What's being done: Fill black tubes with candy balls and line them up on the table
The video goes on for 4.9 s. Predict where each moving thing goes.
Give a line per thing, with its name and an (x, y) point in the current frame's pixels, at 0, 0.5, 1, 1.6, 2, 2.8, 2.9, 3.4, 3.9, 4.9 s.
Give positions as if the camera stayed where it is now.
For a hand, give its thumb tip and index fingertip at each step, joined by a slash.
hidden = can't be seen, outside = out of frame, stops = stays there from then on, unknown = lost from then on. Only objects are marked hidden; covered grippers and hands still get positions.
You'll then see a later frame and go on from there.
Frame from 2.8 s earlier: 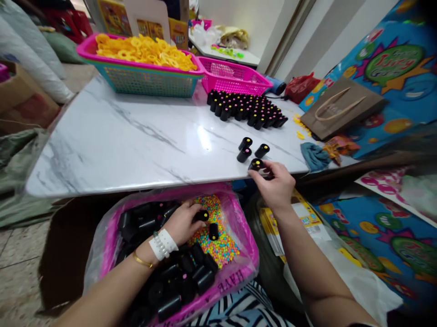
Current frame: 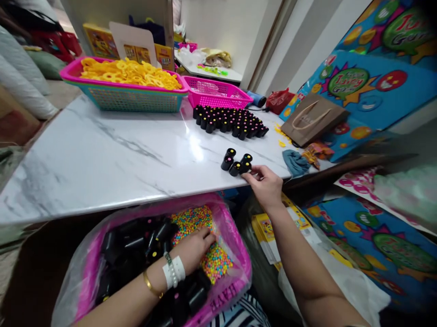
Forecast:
black tube with pink tip: (227, 163) (227, 163) (227, 163) (227, 163) (227, 163) (227, 163) (227, 163) (227, 163) (225, 154) hidden
black tube with yellow tip: (247, 159) (247, 159) (247, 159) (247, 159) (247, 159) (247, 159) (247, 159) (247, 159) (241, 146) hidden
black tube with yellow tip: (235, 169) (235, 169) (235, 169) (235, 169) (235, 169) (235, 169) (235, 169) (235, 169) (234, 159) hidden
black tube with yellow tip: (245, 168) (247, 168) (247, 168) (247, 168) (247, 168) (247, 168) (247, 168) (247, 168) (237, 153) hidden
black tube with yellow tip: hidden (206, 233) (203, 235) (209, 234) (215, 230) (216, 231) (222, 223) (248, 177) (240, 161) hidden
left hand: (205, 248)/(217, 242) (204, 246)/(207, 225) (184, 228)/(192, 215) (189, 232)/(197, 223) (190, 233)/(198, 225) (193, 235)/(201, 228) (197, 235)/(203, 230) (228, 186)/(217, 157) (232, 167)/(227, 146) (224, 135)/(218, 141)
right hand: (248, 174)/(253, 171) (208, 243)/(201, 231) (204, 246)/(199, 245) (214, 241)/(206, 231) (221, 234)/(211, 229) (219, 240)/(218, 228) (223, 236)/(225, 222) (250, 182)/(254, 163) (239, 169)/(239, 159) (226, 137)/(234, 140)

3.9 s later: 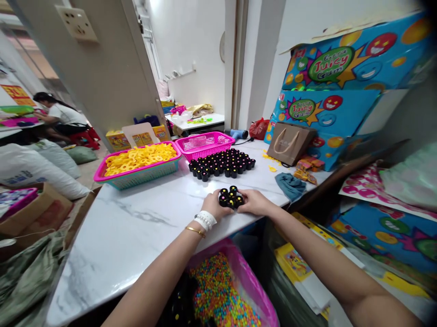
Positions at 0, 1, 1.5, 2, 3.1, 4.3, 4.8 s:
black tube with yellow tip: hidden hidden hidden hidden (222, 303) (220, 211) (220, 211)
left hand: (232, 211)/(222, 192) (218, 182)/(215, 187) (218, 214)/(215, 216) outside outside/(203, 312) (200, 324)/(198, 303) (219, 299)/(224, 288)
right hand: (238, 211)/(236, 201) (220, 182)/(227, 183) (227, 190)/(233, 193) outside (224, 316)/(212, 304) (221, 240)/(217, 227) (232, 290)/(227, 288)

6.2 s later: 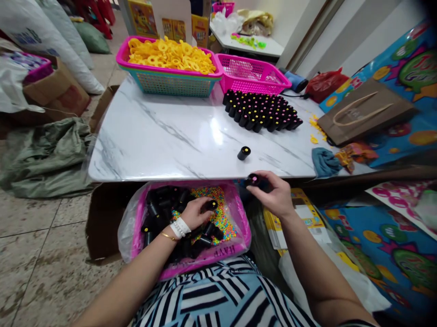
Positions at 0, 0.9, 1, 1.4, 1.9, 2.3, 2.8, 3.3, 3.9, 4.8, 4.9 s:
black tube with pink tip: (254, 181) (253, 172) (253, 172) (246, 167) (239, 177) (220, 212) (212, 215) (239, 199) (258, 152) stops
black tube with yellow tip: (210, 206) (219, 195) (223, 190) (221, 189) (218, 193) hidden hidden hidden hidden hidden hidden
left hand: (213, 213)/(214, 202) (225, 198)/(225, 194) (223, 186)/(230, 191) (215, 176)/(226, 177) (214, 183)/(223, 182) (209, 207)/(214, 204) (198, 207)/(206, 202) (194, 226)/(203, 212) (199, 216)/(205, 207) (197, 209)/(199, 198) (195, 206)/(196, 193)
right hand: (252, 185)/(254, 174) (231, 196)/(231, 185) (251, 183)/(256, 174) (249, 176)/(252, 174) (242, 184)/(236, 172) (223, 214)/(221, 212) (215, 220)/(209, 212) (237, 203)/(234, 192) (263, 161)/(268, 153) (212, 217)/(209, 210) (213, 218)/(209, 209)

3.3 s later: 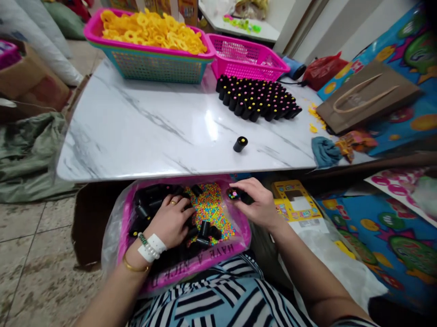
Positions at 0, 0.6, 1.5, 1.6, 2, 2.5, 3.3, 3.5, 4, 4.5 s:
black tube with pink tip: (237, 194) (255, 143) stops
black tube with yellow tip: hidden hidden (208, 209) (208, 210) (211, 198) (219, 204) (264, 149) stops
black tube with yellow tip: hidden hidden (182, 205) (181, 202) (196, 207) (189, 206) (201, 207) (203, 209) (208, 208) hidden
left hand: (189, 225)/(198, 210) (193, 215)/(200, 205) (191, 208)/(193, 195) (189, 205)/(189, 190) (201, 213)/(203, 203) (196, 209)/(197, 199) (205, 214)/(206, 204) (207, 214)/(208, 204) (192, 207)/(196, 202) (190, 223)/(196, 216)
right hand: (235, 199)/(230, 188) (262, 152)/(267, 142) (208, 214)/(205, 207) (209, 216)/(204, 206) (211, 204)/(208, 202) (221, 211)/(216, 199) (266, 161)/(275, 151) (225, 206)/(223, 192) (220, 208)/(208, 201) (210, 218)/(205, 213)

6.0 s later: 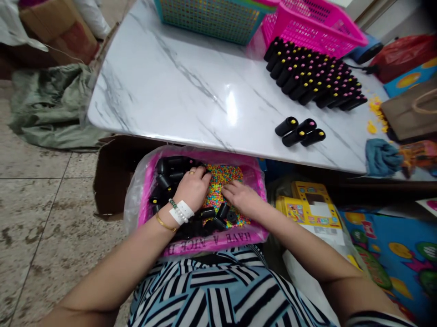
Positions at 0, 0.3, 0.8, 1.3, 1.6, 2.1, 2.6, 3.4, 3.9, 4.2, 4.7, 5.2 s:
black tube with yellow tip: hidden (227, 195) (280, 172) (285, 139) stops
black tube with yellow tip: hidden hidden hidden (219, 183) (231, 190) (231, 192) hidden hidden (235, 200) (315, 161) (306, 142) (306, 142)
black tube with pink tip: hidden hidden hidden hidden hidden hidden (214, 184) (214, 182) (219, 182) (225, 185) (228, 188) hidden
left hand: (210, 186)/(213, 177) (207, 185)/(213, 177) (209, 185)/(217, 177) (221, 188)/(221, 178) (229, 201)/(232, 181) (220, 195)/(224, 195) (222, 184)/(223, 177) (220, 186)/(222, 175) (219, 190)/(226, 175) (231, 192)/(230, 180) (233, 195)/(234, 182) (223, 185)/(219, 172)
right hand: (229, 197)/(221, 193) (230, 200)/(223, 191) (274, 177)/(283, 165) (270, 169)/(270, 165) (238, 192)/(231, 181) (235, 196)/(227, 190) (236, 190)/(226, 181) (222, 203)/(217, 200) (238, 207)/(234, 194) (301, 170)/(313, 159) (267, 187)/(272, 175) (229, 204)/(223, 200)

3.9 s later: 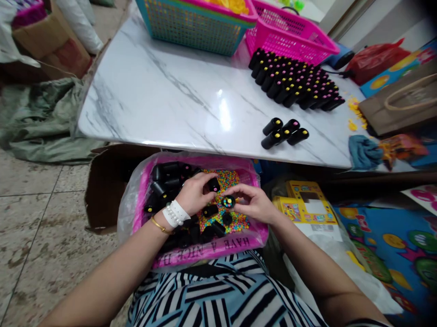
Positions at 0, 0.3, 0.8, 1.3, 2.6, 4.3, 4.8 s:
black tube with yellow tip: (228, 202) (299, 159) (290, 141) (290, 141) (290, 141) hidden hidden
black tube with pink tip: (212, 185) (218, 188) (221, 190) hidden (301, 143) hidden hidden
left hand: (213, 193)/(219, 178) (224, 194)/(223, 183) (226, 197)/(227, 184) (216, 188)/(212, 175) (271, 153)/(264, 112) (374, 174)/(355, 160) unknown
right hand: (232, 209)/(227, 196) (288, 168)/(297, 157) (258, 187)/(262, 174) (224, 208)/(218, 203) (297, 153)/(303, 133) (315, 117)/(324, 112) (310, 119)/(317, 112)

